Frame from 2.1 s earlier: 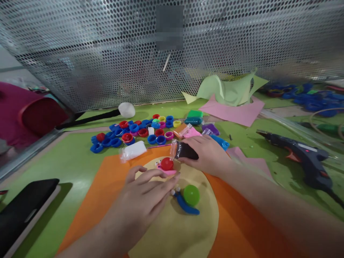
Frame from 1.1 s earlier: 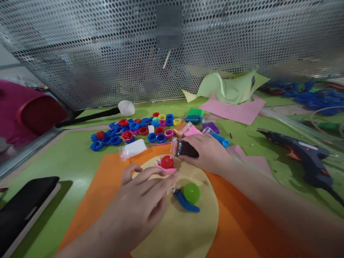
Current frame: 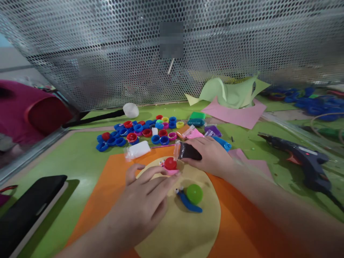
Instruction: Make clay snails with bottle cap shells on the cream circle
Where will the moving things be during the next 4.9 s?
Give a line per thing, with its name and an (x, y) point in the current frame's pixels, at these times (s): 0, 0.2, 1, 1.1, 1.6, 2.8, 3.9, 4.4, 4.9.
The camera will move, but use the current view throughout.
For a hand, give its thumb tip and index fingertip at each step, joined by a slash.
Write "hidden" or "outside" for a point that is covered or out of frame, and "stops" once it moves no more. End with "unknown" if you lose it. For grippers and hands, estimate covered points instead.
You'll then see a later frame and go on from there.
black clay packet: (188, 151) (187, 149) (155, 193) (154, 194) (152, 200) (166, 178) (190, 147) stops
left hand: (161, 188)/(179, 177) (151, 176)/(161, 161) (138, 185)/(89, 131) (137, 186)/(73, 129) (133, 188)/(48, 128) (122, 176)/(99, 130) unknown
right hand: (182, 159)/(184, 144) (181, 160)/(182, 141) (158, 201)/(152, 179) (157, 201)/(150, 177) (155, 208)/(150, 180) (160, 189)/(160, 165) (184, 154)/(186, 139) stops

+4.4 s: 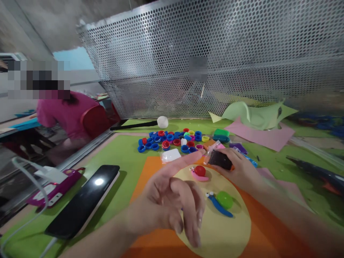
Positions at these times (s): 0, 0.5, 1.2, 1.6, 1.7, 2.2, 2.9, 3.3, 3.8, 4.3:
left hand: (186, 228)/(195, 149) (193, 251)/(209, 164) outside/(213, 165) outside/(212, 165) outside/(213, 167) outside/(219, 175) (213, 224)/(220, 175) (199, 194)/(212, 174) (202, 187)/(210, 188) (206, 190)/(207, 192)

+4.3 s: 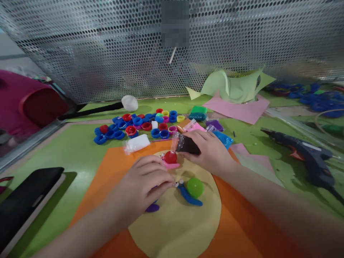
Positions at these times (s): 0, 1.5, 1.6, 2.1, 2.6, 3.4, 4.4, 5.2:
black clay packet: (187, 144) (187, 144) (188, 144) (187, 144) (188, 145) (187, 144) (148, 189) hidden
left hand: (171, 184)/(174, 185) (178, 175)/(191, 158) (178, 175)/(191, 157) (173, 178)/(186, 157) (173, 181)/(186, 160) (167, 183)/(185, 165) (157, 182)/(157, 198) (157, 188)/(147, 210)
right hand: (180, 153)/(183, 136) (181, 152)/(183, 137) (181, 152)/(183, 137) (181, 152)/(183, 137) (180, 152)/(183, 137) (180, 152)/(183, 136) (170, 162)/(170, 167) (153, 182)/(163, 190)

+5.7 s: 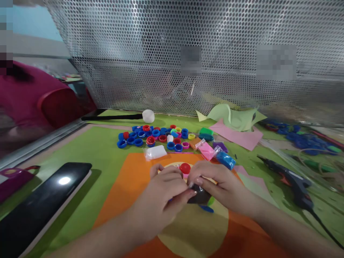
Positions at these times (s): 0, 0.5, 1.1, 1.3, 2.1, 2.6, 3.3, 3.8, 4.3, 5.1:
black clay packet: (199, 194) (199, 198) (212, 161) (210, 158) (217, 158) stops
white clay packet: (156, 153) (156, 153) (157, 151) (156, 147) (186, 169) (194, 179) (197, 177) (196, 179) (194, 182) (202, 166)
left hand: (191, 188)/(179, 206) (193, 191)/(186, 207) (140, 154)/(148, 157) (145, 154)/(151, 159) (182, 179)/(172, 189) (181, 180)/(175, 187) (175, 174)/(188, 175) (178, 178)/(186, 178) (176, 182)/(181, 181) (178, 173)/(170, 172)
right hand: (193, 177)/(191, 190) (190, 186)/(193, 195) (210, 147)/(212, 137) (206, 152)/(204, 142) (195, 176)/(212, 187) (189, 191)/(185, 167) (189, 186)/(188, 168) (189, 186)/(187, 171) (190, 186)/(186, 175) (199, 174)/(198, 157)

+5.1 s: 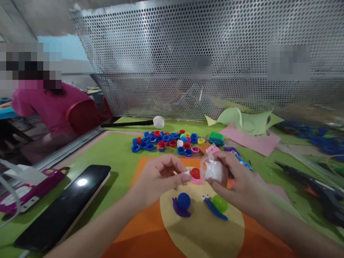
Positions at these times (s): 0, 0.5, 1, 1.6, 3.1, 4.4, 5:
white clay packet: (213, 171) (205, 185) (203, 186) (204, 184) (195, 159) stops
small piece of white clay: (188, 173) hidden hidden hidden (191, 177) (204, 188) (204, 190)
left hand: (190, 176)/(183, 175) (191, 180)/(196, 176) (187, 176)/(189, 179) (185, 174)/(188, 177) (196, 182)/(190, 181) (205, 196)/(206, 189) (203, 188)/(199, 196)
right hand: (211, 178)/(209, 161) (206, 192)/(198, 175) (206, 193)/(197, 177) (207, 191)/(197, 177) (206, 172)/(202, 150) (208, 184)/(202, 182) (210, 188)/(202, 193)

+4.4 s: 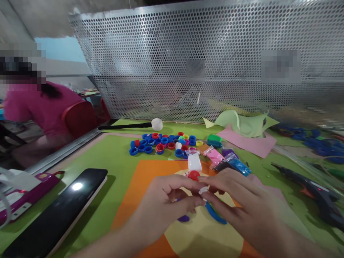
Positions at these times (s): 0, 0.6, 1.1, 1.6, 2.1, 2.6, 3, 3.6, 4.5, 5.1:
small piece of white clay: (203, 191) (203, 193) (203, 184) (197, 193) (202, 194) (207, 195) (200, 195) (204, 187) (209, 177) hidden
left hand: (204, 199)/(205, 192) (202, 191)/(198, 199) (190, 174)/(196, 190) (208, 202)/(210, 211) (206, 189)/(204, 204) (207, 203)/(196, 189) (202, 201)/(203, 194) (200, 197)/(197, 196) (192, 185)/(197, 181) (184, 179)/(190, 176)
right hand: (207, 187)/(201, 186) (209, 191)/(201, 197) (217, 182)/(210, 179) (214, 193)/(203, 200) (210, 193)/(194, 188) (211, 190)/(206, 193) (201, 192)/(202, 202) (203, 189)/(201, 199) (206, 173)/(202, 185) (199, 187)/(195, 187)

